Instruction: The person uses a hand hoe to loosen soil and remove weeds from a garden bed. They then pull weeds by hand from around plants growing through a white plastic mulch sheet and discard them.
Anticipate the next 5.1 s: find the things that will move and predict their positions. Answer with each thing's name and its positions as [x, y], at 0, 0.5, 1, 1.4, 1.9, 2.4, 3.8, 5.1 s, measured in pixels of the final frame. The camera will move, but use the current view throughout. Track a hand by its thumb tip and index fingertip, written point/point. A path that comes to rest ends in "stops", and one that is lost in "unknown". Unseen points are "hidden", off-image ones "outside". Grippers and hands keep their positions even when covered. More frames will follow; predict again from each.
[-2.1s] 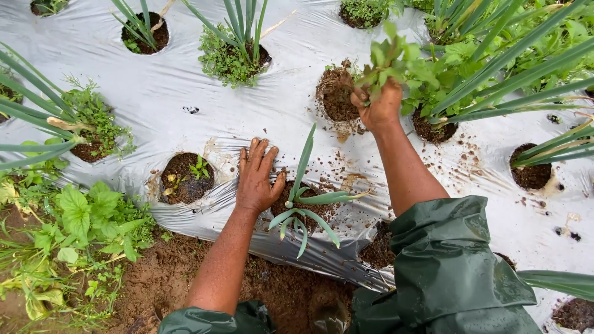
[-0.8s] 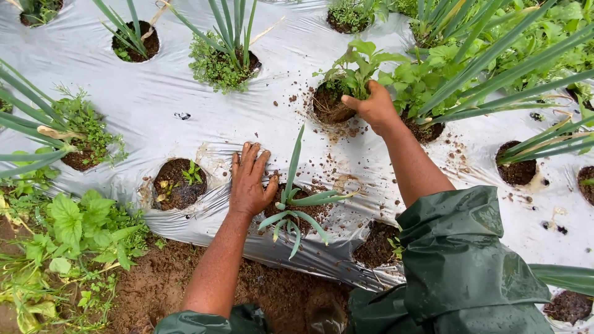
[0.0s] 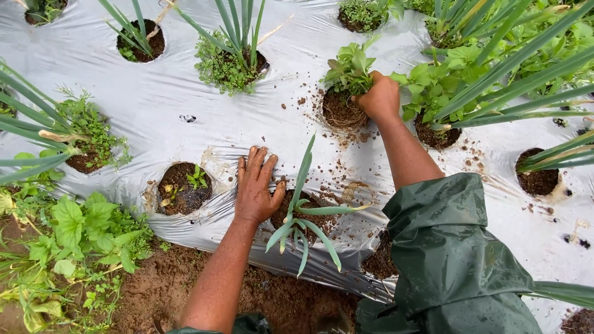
small leafy weed clump with roots: [350, 74] [339, 73] [326, 78] [317, 90] [341, 91] [337, 98] [375, 69] outside
right hand: [355, 98]/[367, 81] [363, 97]/[357, 84] [351, 93]/[349, 77] [345, 98]/[336, 98] [378, 99]/[366, 90] [367, 97]/[358, 95] [349, 102]/[360, 97] outside

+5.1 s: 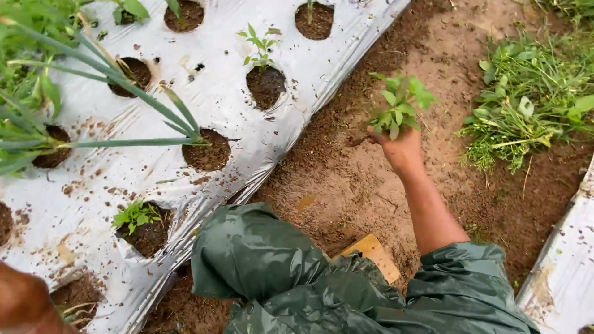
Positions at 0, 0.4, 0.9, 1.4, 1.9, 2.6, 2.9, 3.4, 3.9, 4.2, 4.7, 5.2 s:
small leafy weed clump with roots: [397, 107] [492, 152] outside [570, 102] [570, 102] hidden hidden hidden hidden hidden hidden hidden
tall broad-leaved weed: outside outside outside outside outside outside outside outside outside outside [14, 110] [21, 112]
right hand: [366, 132]/[380, 117] [467, 164]/[483, 166] [571, 133]/outside [408, 182]/[411, 184] [354, 189]/[358, 185] [191, 209]/[192, 210] [129, 181]/[129, 180] [69, 143]/[71, 134] [62, 137]/[69, 138] [22, 193]/[18, 195] [41, 140]/[45, 135] [54, 140]/[54, 133]

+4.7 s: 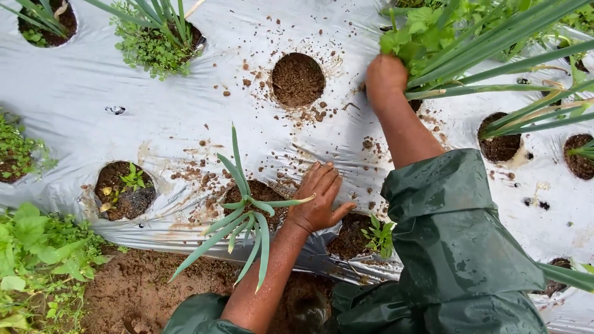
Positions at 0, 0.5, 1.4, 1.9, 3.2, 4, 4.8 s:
tall broad-leaved weed: [413, 39] [410, 44] [390, 46] [408, 19] [406, 35] [406, 0] outside
left hand: [354, 203]/[340, 176] [355, 204]/[339, 176] [357, 204]/[342, 175] [358, 206]/[343, 176] [358, 206]/[344, 177] [357, 205]/[343, 175] [368, 205]/[361, 196]
right hand: [383, 71]/[387, 70] [386, 80]/[391, 76] [372, 96]/[389, 99] [406, 79]/[408, 82] [388, 88]/[388, 76] [377, 29]/[390, 46] unknown

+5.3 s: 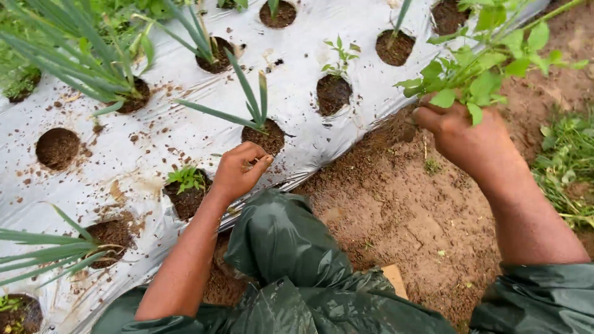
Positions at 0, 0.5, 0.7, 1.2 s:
tall broad-leaved weed: [478, 67] outside outside outside
left hand: [270, 159]/[271, 160] [383, 189]/[380, 177] [379, 181]/[375, 170] [269, 179]/[271, 174]
right hand: [432, 131]/[414, 120] [530, 219]/[521, 226] outside [428, 240]/[428, 240]

